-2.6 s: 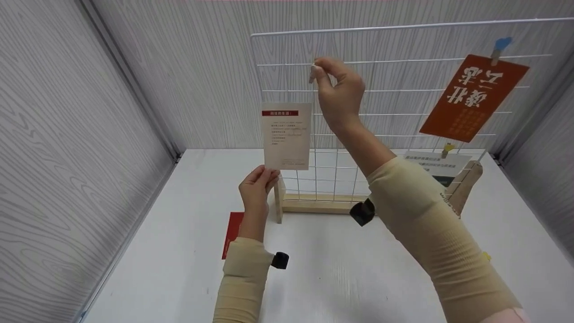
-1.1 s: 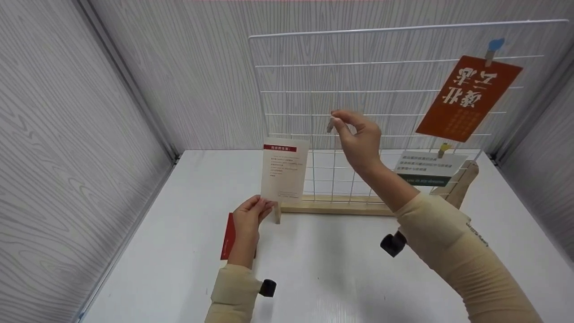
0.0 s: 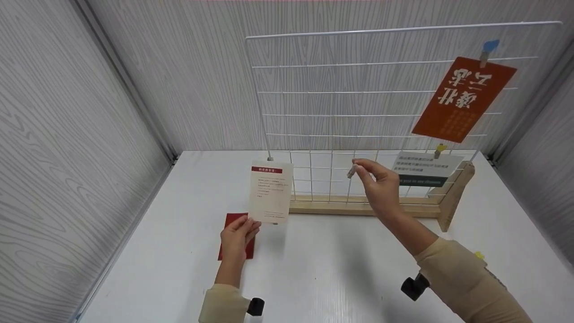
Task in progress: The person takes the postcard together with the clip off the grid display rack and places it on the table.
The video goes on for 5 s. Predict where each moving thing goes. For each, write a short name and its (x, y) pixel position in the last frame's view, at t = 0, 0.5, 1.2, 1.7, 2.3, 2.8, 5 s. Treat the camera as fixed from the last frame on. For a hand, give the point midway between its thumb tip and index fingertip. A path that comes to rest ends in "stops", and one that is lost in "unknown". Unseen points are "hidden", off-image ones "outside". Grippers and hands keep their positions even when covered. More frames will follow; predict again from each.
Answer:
cream postcard with red stripe: (271, 192) (263, 201) (249, 213) (232, 220) (212, 225) (204, 229) (202, 236)
wooden clip with white top: (352, 170) (380, 189) (425, 211) (451, 227) (481, 243) (504, 255) (503, 269)
left hand: (248, 212) (242, 222) (230, 235) (214, 241) (193, 246) (182, 251) (176, 254)
right hand: (351, 160) (379, 179) (424, 203) (452, 218) (482, 231) (504, 246) (507, 262)

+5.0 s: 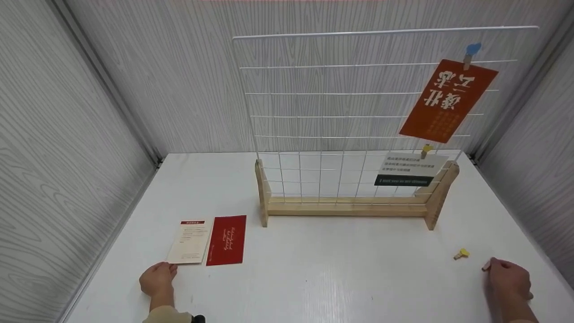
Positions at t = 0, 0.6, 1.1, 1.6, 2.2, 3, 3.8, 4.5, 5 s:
left hand: (162, 260) (161, 261) (161, 252) (165, 234) (184, 208) (210, 184) (248, 178) (288, 179) (318, 182)
right hand: (490, 258) (489, 258) (489, 258) (510, 259) (519, 230) (505, 195) (481, 161) (456, 151) (446, 147)

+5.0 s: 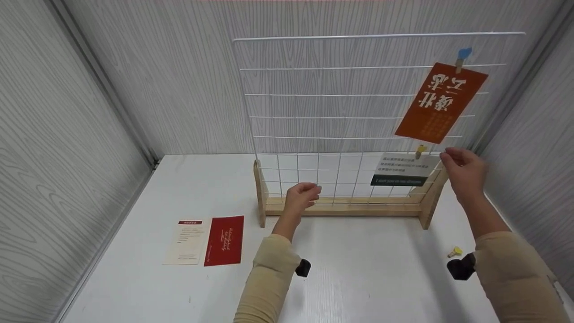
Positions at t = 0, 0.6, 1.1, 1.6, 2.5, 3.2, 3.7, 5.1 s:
left hand: (315, 182) (338, 183) (353, 184) (363, 182) (368, 179) (371, 179) stops
right hand: (439, 147) (430, 144) (428, 145) (423, 143) (419, 143) (417, 141) (418, 141) (423, 143)

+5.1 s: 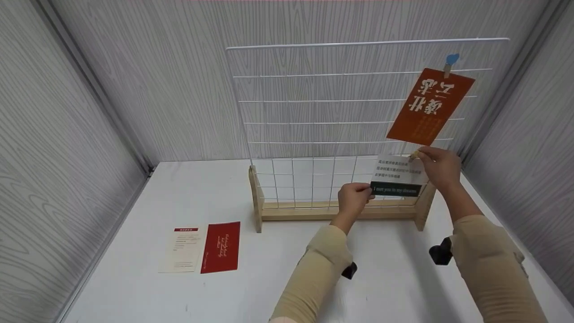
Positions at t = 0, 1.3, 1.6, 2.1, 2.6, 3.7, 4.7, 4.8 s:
white and dark green postcard: (400, 177) (395, 184) (394, 185) (393, 189) (387, 193) (365, 202) (347, 216) (345, 218)
wooden clip with yellow top: (414, 156) (417, 156) (422, 156) (429, 160) (437, 167) (454, 181) (464, 195) (463, 197)
left hand: (367, 184) (360, 189) (359, 190) (357, 193) (351, 197) (332, 205) (317, 220) (316, 221)
right hand: (415, 146) (418, 146) (421, 146) (429, 152) (437, 158) (454, 172) (463, 188) (463, 190)

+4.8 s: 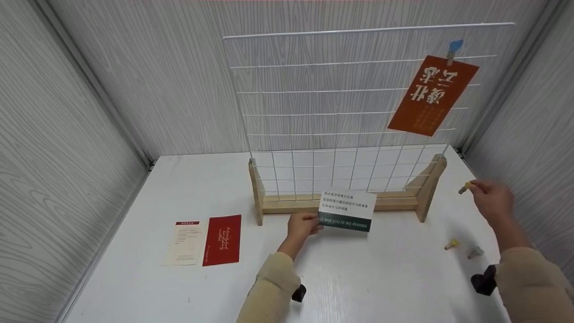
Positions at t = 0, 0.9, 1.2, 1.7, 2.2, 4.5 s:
white and dark green postcard: (346, 210) (335, 219) (327, 221) (318, 225) (305, 230) (286, 239)
wooden clip with yellow top: (465, 188) (472, 201) (474, 207) (478, 220) (482, 232) (472, 256)
left hand: (317, 213) (304, 224) (298, 228) (289, 232) (276, 237) (251, 240)
right hand: (465, 180) (472, 193) (472, 199) unknown

